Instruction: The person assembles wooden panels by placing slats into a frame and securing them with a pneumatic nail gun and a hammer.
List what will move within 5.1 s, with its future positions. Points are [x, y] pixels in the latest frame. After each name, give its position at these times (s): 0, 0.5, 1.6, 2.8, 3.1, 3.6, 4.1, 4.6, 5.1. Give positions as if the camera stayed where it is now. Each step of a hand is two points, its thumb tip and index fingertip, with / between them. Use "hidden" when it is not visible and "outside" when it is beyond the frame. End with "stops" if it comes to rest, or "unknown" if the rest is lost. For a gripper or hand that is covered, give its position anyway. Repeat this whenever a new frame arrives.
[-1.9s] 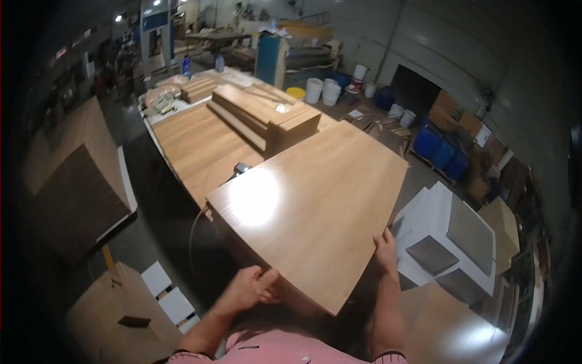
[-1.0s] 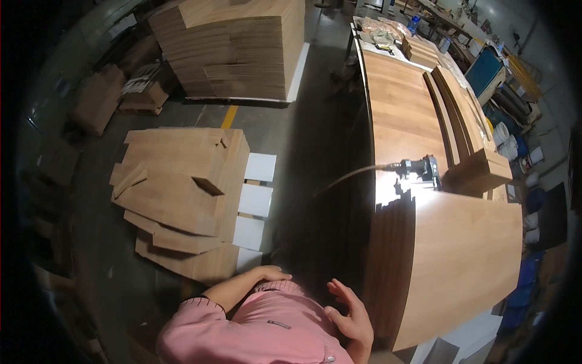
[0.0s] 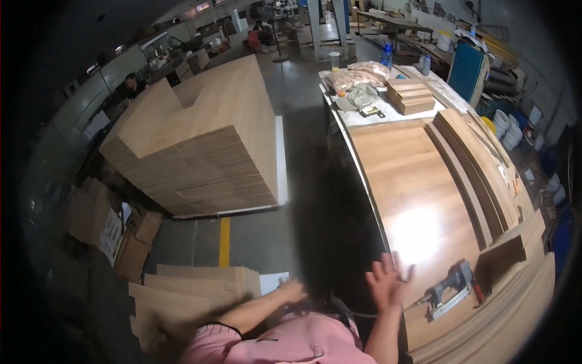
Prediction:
large wooden panel: [514, 323] [514, 323] [488, 334] [410, 202] [395, 188] [390, 207] [383, 204] stops
long wooden slat: [462, 179] [462, 179] [462, 179] [462, 179] [462, 179] [462, 179] [462, 179] [453, 172] [420, 175]
left hand: [304, 297]/[302, 287] [362, 261]/[367, 257] [426, 289]/[421, 295] [359, 126]/[354, 132] [360, 116]/[354, 120] [365, 145]/[366, 134] [359, 149]/[363, 137] stops
right hand: [415, 264]/[393, 251] [481, 337]/[487, 336] outside [404, 266]/[406, 262] [382, 240]/[371, 236] [413, 264]/[424, 276] [456, 214]/[468, 210] [465, 192]/[467, 192] [425, 205]/[436, 196]

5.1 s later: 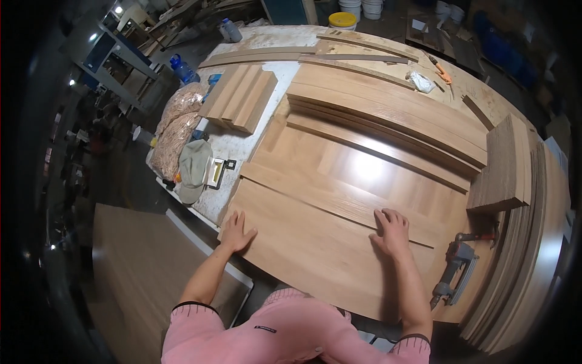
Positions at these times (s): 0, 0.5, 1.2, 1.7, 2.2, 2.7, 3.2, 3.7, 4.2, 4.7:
long wooden slat: [338, 202] [338, 188] [332, 188] [336, 200] [344, 192] [344, 190] [345, 190] [360, 202] [370, 208] [380, 208]
left hand: [255, 231]/[240, 211] [274, 165]/[277, 163] [269, 175]/[273, 168] [246, 168]/[248, 167] [258, 163]/[259, 161] [261, 165]/[269, 158] [262, 167]/[268, 158] [286, 166]/[291, 156] [414, 233]/[420, 215] [405, 230]/[414, 214]
right hand: [374, 233]/[378, 211] [402, 226]/[409, 206] [398, 230]/[407, 210] [441, 232]/[452, 229] [449, 236]/[457, 229] [445, 224]/[452, 218] [448, 227]/[451, 219] [437, 233]/[443, 224] [430, 230]/[440, 228] [428, 235]/[436, 236]

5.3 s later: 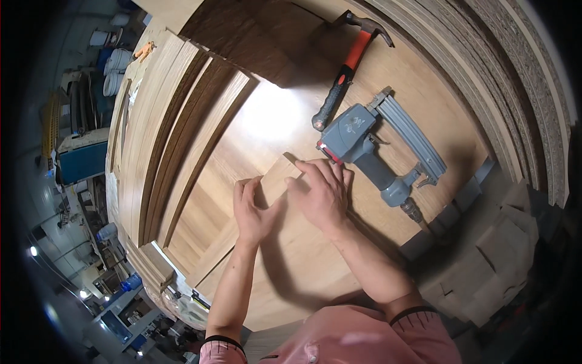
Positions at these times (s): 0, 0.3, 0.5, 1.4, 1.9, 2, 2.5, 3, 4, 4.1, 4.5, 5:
long wooden slat: [229, 232] [225, 237] [225, 238] [238, 232] [239, 232] [239, 233] [238, 230] [216, 252] [197, 269] [198, 271] [199, 277] [199, 277]
grey pneumatic nail gun: [377, 147] [377, 147] [377, 147] [317, 204] [311, 206] [314, 205] [303, 249] [310, 259] [250, 304] [238, 305] [195, 297] [196, 296]
left hand: [282, 197]/[260, 179] [284, 193]/[262, 174] [286, 194]/[265, 176] [295, 186]/[276, 169] [295, 185]/[276, 170] [295, 185]/[276, 170] [293, 185]/[274, 165] [213, 266]/[199, 259] [205, 277]/[196, 266] stops
right hand: [291, 181]/[301, 165] [294, 178]/[303, 161] [345, 181]/[353, 161] [320, 212]/[309, 193] [316, 213]/[307, 202] [318, 212]/[311, 202] [301, 258]/[296, 212] [313, 263]/[294, 238] [254, 307]/[246, 289] [242, 306]/[238, 296] [202, 299]/[199, 293] [201, 297]/[199, 293]

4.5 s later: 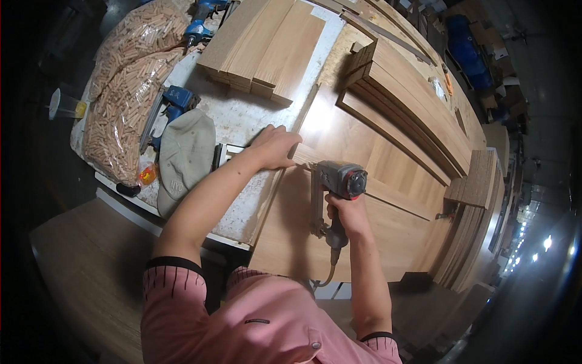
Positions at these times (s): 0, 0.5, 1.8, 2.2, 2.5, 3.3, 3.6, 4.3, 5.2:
grey pneumatic nail gun: [336, 189] [334, 188] [368, 207] [368, 206] [370, 207] [399, 218] [399, 217] [398, 214] [406, 219]
left hand: [291, 163]/[295, 147] [292, 163]/[297, 146] [335, 182]/[337, 162] [335, 182]/[337, 163] [336, 181]/[337, 163] [369, 196]/[371, 179] stops
right hand: [329, 197]/[326, 186] [326, 194]/[323, 185] [360, 208]/[360, 200] [359, 208]/[360, 199] [361, 207]/[361, 203] [392, 219]/[392, 214] [391, 218]/[391, 212] [389, 215]/[389, 214] [400, 219]/[400, 216]

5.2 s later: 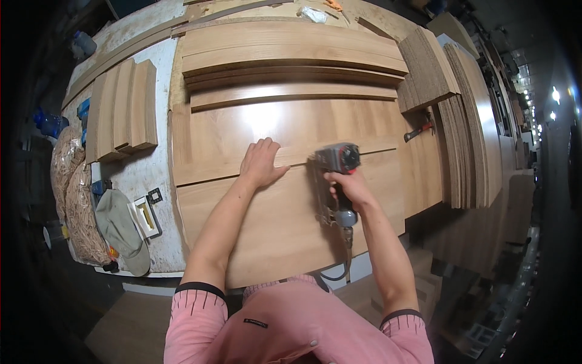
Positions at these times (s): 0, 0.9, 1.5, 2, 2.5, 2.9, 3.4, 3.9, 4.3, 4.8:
short wooden slat: [95, 118] [95, 118] [95, 118] [95, 118] [95, 118] [95, 118] [98, 120] [157, 240] [196, 246] [193, 216]
grey pneumatic nail gun: [335, 170] [373, 163] [377, 162] [373, 166] [355, 202] [353, 204] [342, 213] [299, 207] [292, 207] [294, 208]
left hand: [286, 166]/[278, 148] [332, 159]/[324, 143] [331, 159]/[324, 143] [331, 160]/[324, 142] [223, 178]/[211, 160] [216, 177]/[198, 161] [105, 145]/[96, 139] [186, 286]/[178, 260] [219, 263]/[193, 251] [213, 222]/[194, 208]
right hand: [327, 175]/[328, 171] [367, 168]/[365, 163] [371, 168]/[371, 164] [365, 173]/[362, 163] [335, 213]/[351, 185] [339, 208]/[357, 182] [325, 218]/[342, 193] [285, 220]/[292, 189] [281, 218]/[282, 190] [211, 212]/[207, 192]

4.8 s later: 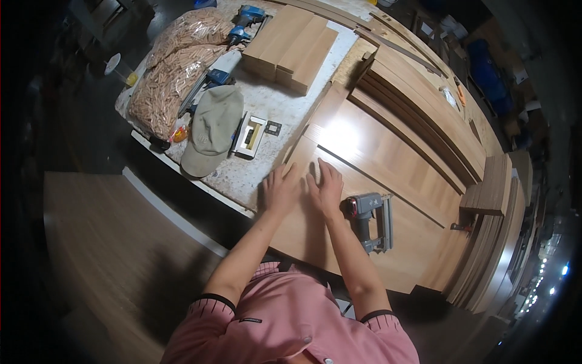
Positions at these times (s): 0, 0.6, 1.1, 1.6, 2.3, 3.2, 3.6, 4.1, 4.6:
grey pneumatic nail gun: [370, 218] [370, 218] [370, 218] [372, 215] [357, 158] [347, 152] [353, 161] [448, 236] hidden
left hand: [297, 185]/[293, 163] [301, 188]/[299, 165] [310, 165]/[296, 147] [310, 165]/[297, 147] [306, 168]/[299, 146] [309, 163]/[301, 144] [318, 157]/[304, 147] [351, 275]/[355, 253] [319, 186]/[323, 192]
right hand: [310, 176]/[320, 160] [309, 170]/[317, 157] [312, 164]/[318, 154] [356, 224]/[380, 208] [355, 167]/[357, 159] [348, 160]/[344, 149] [352, 176]/[346, 161] [455, 252]/[453, 230] unknown

